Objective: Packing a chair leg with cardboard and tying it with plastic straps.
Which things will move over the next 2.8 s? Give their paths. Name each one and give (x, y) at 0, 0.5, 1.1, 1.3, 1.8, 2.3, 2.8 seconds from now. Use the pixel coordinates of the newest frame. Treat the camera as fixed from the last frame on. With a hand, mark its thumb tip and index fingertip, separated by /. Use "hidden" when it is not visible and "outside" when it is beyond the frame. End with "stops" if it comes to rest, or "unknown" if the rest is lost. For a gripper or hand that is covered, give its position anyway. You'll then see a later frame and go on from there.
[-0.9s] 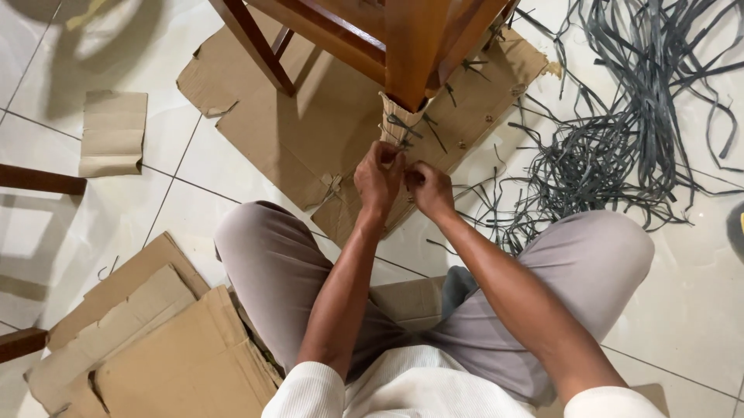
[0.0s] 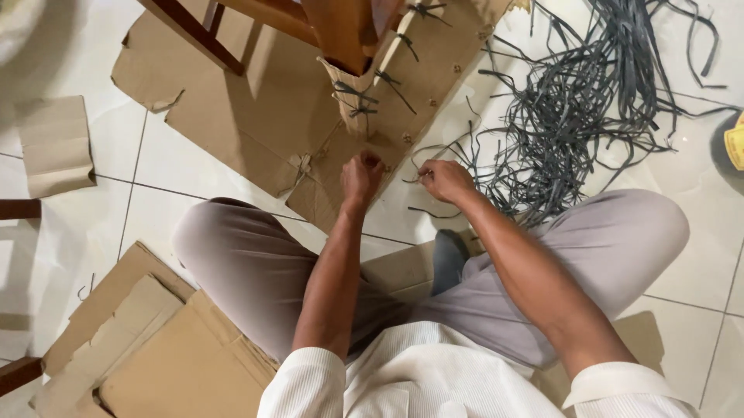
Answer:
short dark plastic strap: hidden hidden (493, 163) (463, 151) (435, 136) (401, 143) (433, 62)
left hand: (383, 161)/(377, 158) (404, 191)/(398, 181) (406, 186)/(400, 179) (421, 171)/(419, 158) (413, 148)/(419, 155) (399, 152)/(402, 153) (341, 122)/(338, 120)
right hand: (421, 179)/(421, 173) (447, 194)/(451, 188) (495, 179)/(499, 175) (465, 161)/(472, 163) (452, 130)/(451, 136) (405, 147)/(405, 148) (452, 68)/(461, 68)

